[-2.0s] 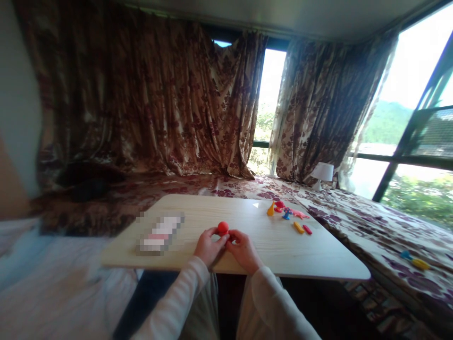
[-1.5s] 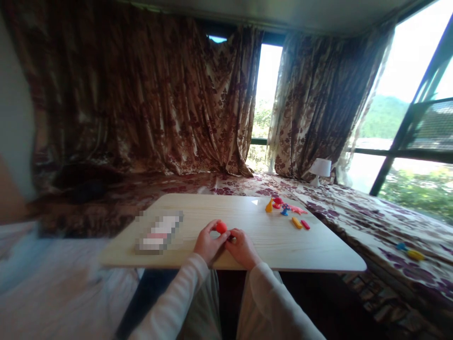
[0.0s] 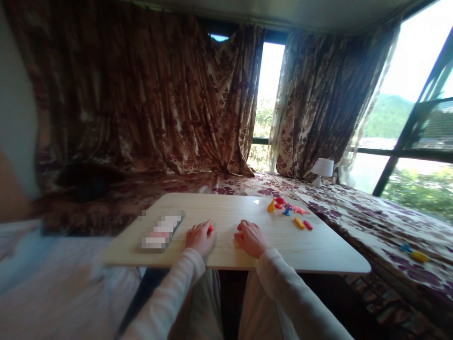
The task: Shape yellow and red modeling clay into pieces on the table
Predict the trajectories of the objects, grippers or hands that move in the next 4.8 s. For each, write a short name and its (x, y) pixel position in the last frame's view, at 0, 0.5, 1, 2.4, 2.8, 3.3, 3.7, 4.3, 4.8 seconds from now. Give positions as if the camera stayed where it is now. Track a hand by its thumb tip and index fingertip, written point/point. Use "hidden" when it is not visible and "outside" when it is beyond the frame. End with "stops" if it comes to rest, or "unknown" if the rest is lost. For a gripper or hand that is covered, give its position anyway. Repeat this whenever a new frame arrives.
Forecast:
red clay cylinder: (240, 236) (243, 242) (246, 247) hidden (249, 252) (253, 247) (256, 244) (262, 238) (253, 243)
left hand: (215, 229)/(212, 223) (215, 229)/(212, 223) (215, 230)/(211, 222) (213, 224)/(209, 218) (213, 224)/(209, 218) (213, 224)/(210, 218) (213, 224)/(210, 218) (219, 225)/(216, 219) (249, 242)/(244, 240)
right hand: (238, 234)/(237, 233) (238, 238)/(238, 230) (242, 254)/(244, 239) (233, 232)/(237, 224) (244, 263)/(249, 243) (239, 244)/(242, 232) (237, 236)/(239, 228) (241, 247)/(241, 237) (249, 227)/(249, 221)

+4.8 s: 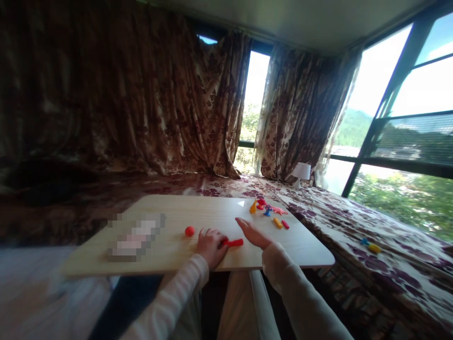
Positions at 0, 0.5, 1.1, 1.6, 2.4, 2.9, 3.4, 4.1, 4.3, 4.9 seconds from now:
red clay ball: (189, 231) (189, 231) (189, 231) (189, 231) (189, 231) (189, 231) (189, 231) (184, 234) (183, 234) (154, 236)
red clay cylinder: (234, 243) (226, 252) (223, 251) (221, 253) (218, 254) (228, 255) (224, 233) (218, 234) stops
left hand: (230, 242)/(225, 240) (205, 252)/(210, 245) (203, 249)/(207, 242) (202, 246)/(205, 239) (202, 246)/(205, 240) (202, 245)/(205, 239) (206, 236)/(207, 230) (211, 231)/(209, 230) (213, 238)/(215, 238) (212, 242)/(216, 244)
right hand: (230, 228)/(230, 221) (223, 255)/(226, 238) (220, 262)/(222, 243) (216, 248)/(213, 238) (213, 264)/(216, 245) (214, 268)/(214, 248) (223, 234)/(220, 234) (215, 234)/(218, 233) (215, 236)/(218, 237) (216, 239)/(219, 241)

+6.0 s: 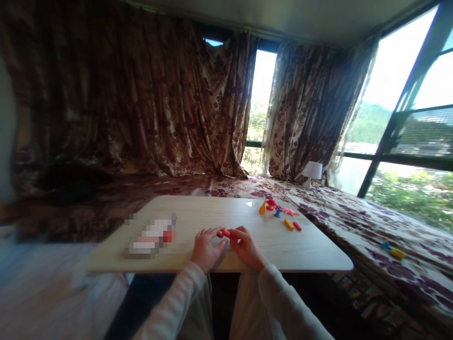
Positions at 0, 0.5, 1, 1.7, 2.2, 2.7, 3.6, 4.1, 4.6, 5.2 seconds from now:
left hand: (226, 237)/(223, 229) (225, 239)/(221, 236) (223, 237)/(220, 234) (222, 236)/(219, 236) (220, 242)/(216, 241) (219, 244)/(214, 243) (220, 243)/(215, 242) (221, 242)/(217, 241) (222, 241)/(219, 239) (225, 239)/(221, 239)
right hand: (229, 239)/(225, 233) (228, 233)/(223, 226) (234, 242)/(214, 226) (234, 245)/(215, 226) (222, 234)/(215, 232) (221, 237)/(213, 233) (222, 235)/(215, 230) (218, 236)/(218, 236) (220, 237)/(217, 239) (224, 232)/(220, 234)

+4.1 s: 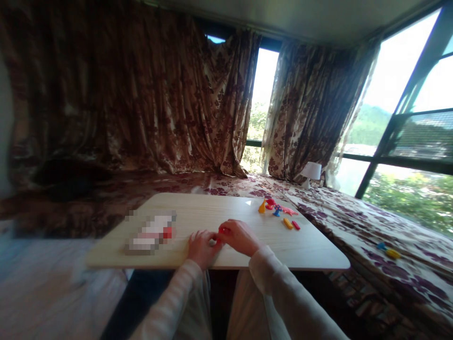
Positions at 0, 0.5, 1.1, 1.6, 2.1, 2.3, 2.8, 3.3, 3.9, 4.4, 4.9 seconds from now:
red clay ball: (168, 232) (168, 232) (168, 232) (168, 232) (168, 232) (168, 232) (168, 232) (170, 232) (193, 227) (205, 228) (207, 229)
red clay cylinder: (221, 234) (221, 234) (223, 235) (223, 235) (222, 235) (223, 235) (232, 242) hidden hidden hidden (226, 237)
left hand: (222, 239)/(217, 239) (223, 238)/(219, 236) (226, 237)/(222, 236) (225, 237)/(221, 235) (226, 237)/(221, 237) (226, 238)/(221, 237) (227, 241)/(223, 236) (163, 231)/(170, 227) (196, 229)/(194, 224) (209, 229)/(205, 221) (207, 226)/(204, 221)
right hand: (218, 234)/(218, 233) (221, 234)/(218, 236) (225, 230)/(221, 231) (227, 229)/(222, 232) (224, 230)/(220, 235) (224, 230)/(221, 229) (242, 240)/(235, 237) (220, 251)/(217, 238) (221, 257)/(216, 243) (220, 254)/(215, 242) (227, 232)/(226, 234)

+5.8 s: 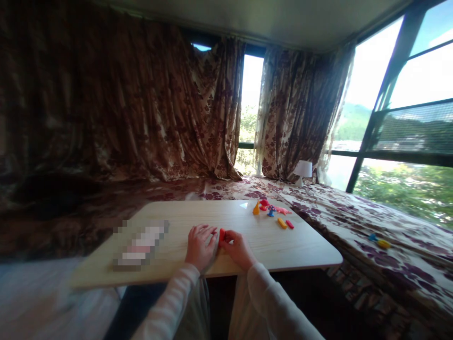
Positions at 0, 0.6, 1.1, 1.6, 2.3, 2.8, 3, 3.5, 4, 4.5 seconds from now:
left hand: (218, 233)/(215, 229) (222, 234)/(218, 230) (222, 236)/(219, 233) (223, 237)/(219, 234) (223, 237)/(218, 235) (223, 239)/(218, 237) (223, 239)/(219, 237) (223, 239)/(218, 236) (223, 239)/(218, 236) (219, 236)/(216, 231)
right hand: (219, 238)/(219, 240) (234, 244)/(221, 224) (235, 241)/(219, 228) (234, 243)/(218, 227) (234, 242)/(219, 229) (233, 243)/(217, 229) (233, 243)/(216, 231) (234, 243)/(218, 228) (234, 243)/(218, 229) (233, 243)/(224, 227)

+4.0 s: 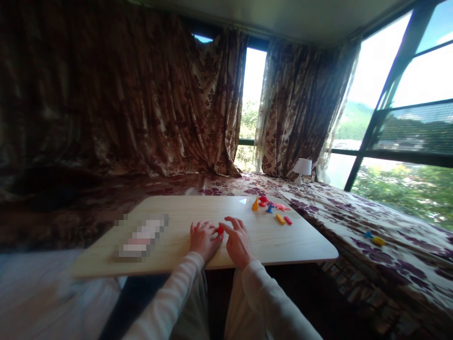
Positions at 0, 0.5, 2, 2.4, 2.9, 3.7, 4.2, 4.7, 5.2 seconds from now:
right hand: (233, 237)/(218, 223) (232, 236)/(223, 221) (229, 226)/(224, 224) (222, 228)/(218, 224) (221, 231)/(217, 227) (223, 228)/(219, 227) (222, 230)/(219, 233) (221, 231)/(217, 229) (221, 232)/(219, 227)

